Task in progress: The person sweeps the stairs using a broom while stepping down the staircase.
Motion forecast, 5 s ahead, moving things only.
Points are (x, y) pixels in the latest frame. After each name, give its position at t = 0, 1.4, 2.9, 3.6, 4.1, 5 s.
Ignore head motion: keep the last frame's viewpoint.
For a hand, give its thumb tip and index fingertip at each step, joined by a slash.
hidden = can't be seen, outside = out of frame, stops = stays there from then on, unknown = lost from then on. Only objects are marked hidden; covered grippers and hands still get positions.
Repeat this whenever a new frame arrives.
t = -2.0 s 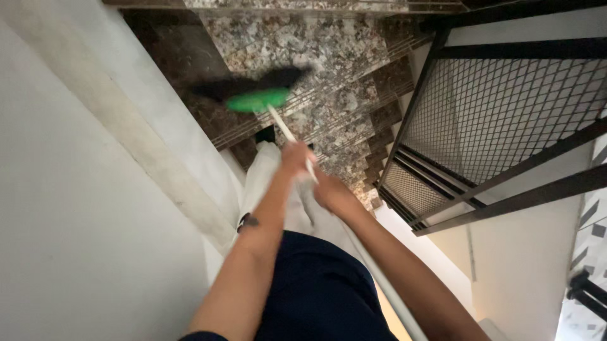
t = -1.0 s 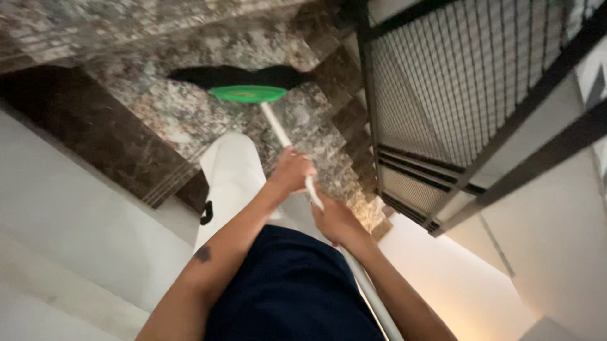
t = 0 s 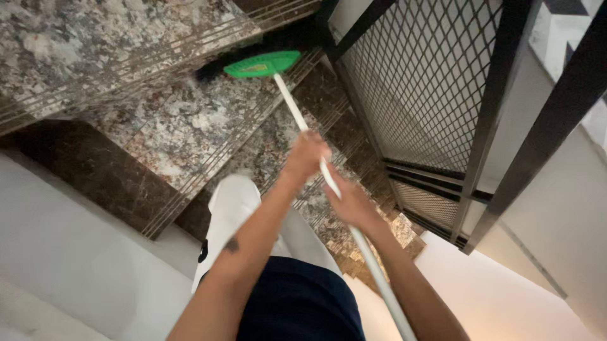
green broom with white handle: (327, 176) (285, 255) (268, 261) (303, 242) (334, 165) (382, 180)
left hand: (322, 158)/(320, 161) (270, 251)/(266, 224) (261, 243)/(257, 240) (290, 218)/(289, 217) (324, 151)/(326, 132) (351, 195)/(363, 169)
right hand: (329, 191)/(331, 167) (293, 271)/(288, 248) (276, 301)/(266, 272) (309, 283)/(305, 251) (337, 181)/(335, 158) (390, 188)/(385, 183)

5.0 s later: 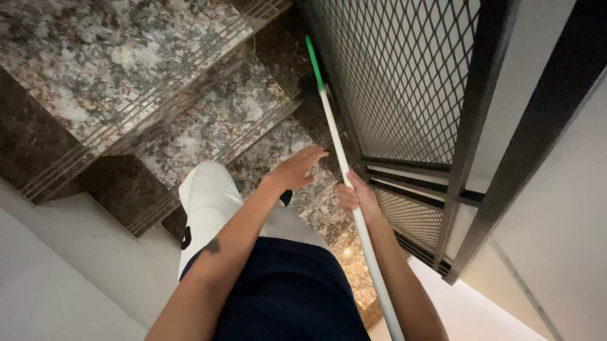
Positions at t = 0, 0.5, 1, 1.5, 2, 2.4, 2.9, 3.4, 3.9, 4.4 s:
green broom with white handle: (343, 166) (326, 145) (318, 150) (347, 132) (344, 184) (334, 143) (291, 164) (299, 173) (312, 196) (241, 190)
left hand: (313, 180)/(326, 154) (312, 152)/(327, 125) (306, 163)/(314, 136) (312, 160)/(315, 133) (303, 166)/(307, 140) (271, 167)/(270, 142) (264, 177)/(265, 149) (251, 180)/(253, 154) (250, 183)/(250, 160) (191, 191)/(175, 164)
right hand: (351, 175)/(347, 170) (327, 153)/(323, 144) (321, 167)/(321, 147) (348, 137)/(347, 119) (352, 205)/(350, 185) (334, 146)/(334, 126) (295, 174)/(288, 150) (301, 188)/(296, 160) (314, 209)/(313, 183) (234, 195)/(227, 171)

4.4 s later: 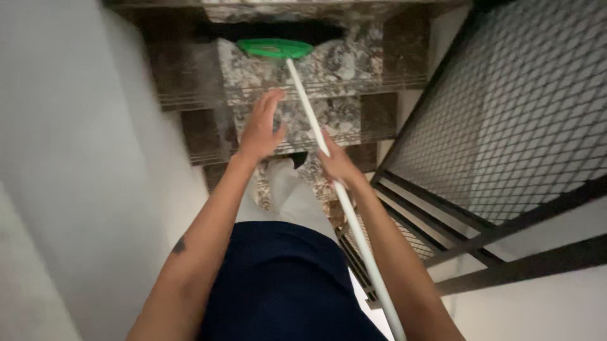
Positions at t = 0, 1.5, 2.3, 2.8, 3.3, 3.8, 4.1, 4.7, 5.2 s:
green broom with white handle: (322, 146) (288, 194) (319, 218) (359, 179) (354, 215) (383, 241) (428, 183) (420, 206) (436, 157)
left hand: (281, 121)/(284, 89) (258, 125)/(255, 96) (275, 136)/(278, 111) (293, 161)/(304, 141) (338, 181)/(348, 166) (351, 175)/(361, 160) (400, 144)/(421, 130) (375, 164)/(402, 143) (416, 150)/(440, 134)
right hand: (316, 147)/(319, 120) (294, 215)/(292, 190) (325, 238)/(329, 205) (353, 191)/(364, 166) (361, 223)/(354, 241) (390, 252)/(385, 262) (423, 167)/(418, 186) (429, 211)/(418, 227) (441, 157)/(434, 175)

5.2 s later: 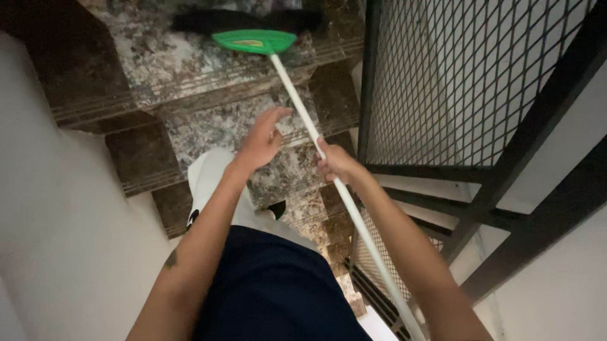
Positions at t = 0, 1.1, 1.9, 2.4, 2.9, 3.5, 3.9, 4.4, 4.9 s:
green broom with white handle: (317, 140) (359, 142) (343, 150) (328, 207) (328, 144) (262, 193) (241, 174) (184, 173) (176, 204)
left hand: (277, 135)/(289, 113) (289, 153)/(303, 129) (274, 155)/(293, 138) (254, 158)/(269, 142) (234, 162)/(253, 145) (234, 159)/(245, 147) (171, 169)/(186, 154) (138, 148)/(151, 135) (95, 131)/(107, 120)
right hand: (320, 138)/(322, 157) (361, 139)/(364, 155) (345, 146)/(345, 164) (336, 209)/(328, 228) (328, 132)/(325, 150) (269, 199)/(273, 218) (247, 173)/(249, 194) (191, 174)/(194, 196) (183, 205)/(188, 227)

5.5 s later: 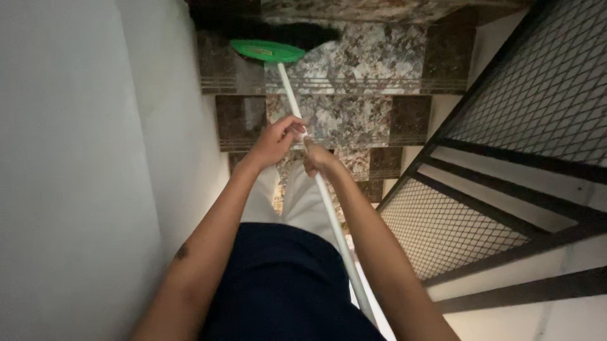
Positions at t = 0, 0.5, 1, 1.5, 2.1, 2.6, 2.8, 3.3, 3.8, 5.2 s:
green broom with white handle: (303, 134) (339, 157) (346, 200) (374, 156) (319, 178) (332, 180) (325, 147) (344, 200) (350, 168) (367, 276)
left hand: (292, 131)/(305, 122) (299, 135)/(311, 125) (308, 160)/(319, 156) (344, 155)/(355, 152) (292, 174)/(302, 166) (279, 169)/(288, 160) (277, 165)/(286, 157) (295, 172)/(301, 164) (310, 182)/(319, 174) (322, 219)/(329, 219)
right hand: (305, 143)/(303, 149) (345, 155)/(341, 174) (351, 203)/(351, 225) (378, 154)/(375, 172) (307, 137)/(305, 154) (337, 180)/(337, 197) (329, 144)/(327, 161) (349, 203)/(351, 222) (352, 169)/(348, 182) (368, 281)/(365, 302)

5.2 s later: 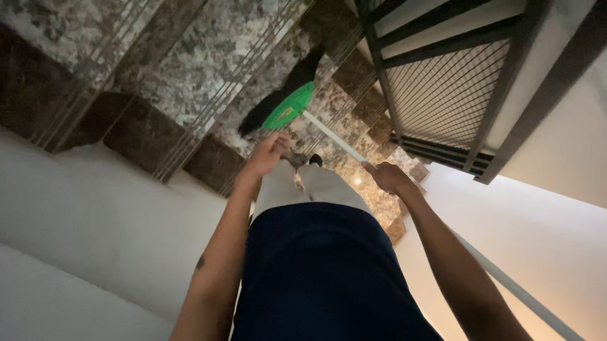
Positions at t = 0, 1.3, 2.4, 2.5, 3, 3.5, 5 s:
green broom with white handle: (361, 160) outside outside (438, 5) outside outside (378, 65)
left hand: (282, 146)/(288, 140) outside outside (380, 2)/outside outside (367, 14)/(367, 5) (304, 52)/(304, 53)
right hand: (363, 162)/(379, 183) outside outside/(441, 5) (441, 4)/(443, 23) outside outside (386, 61)/(395, 76)

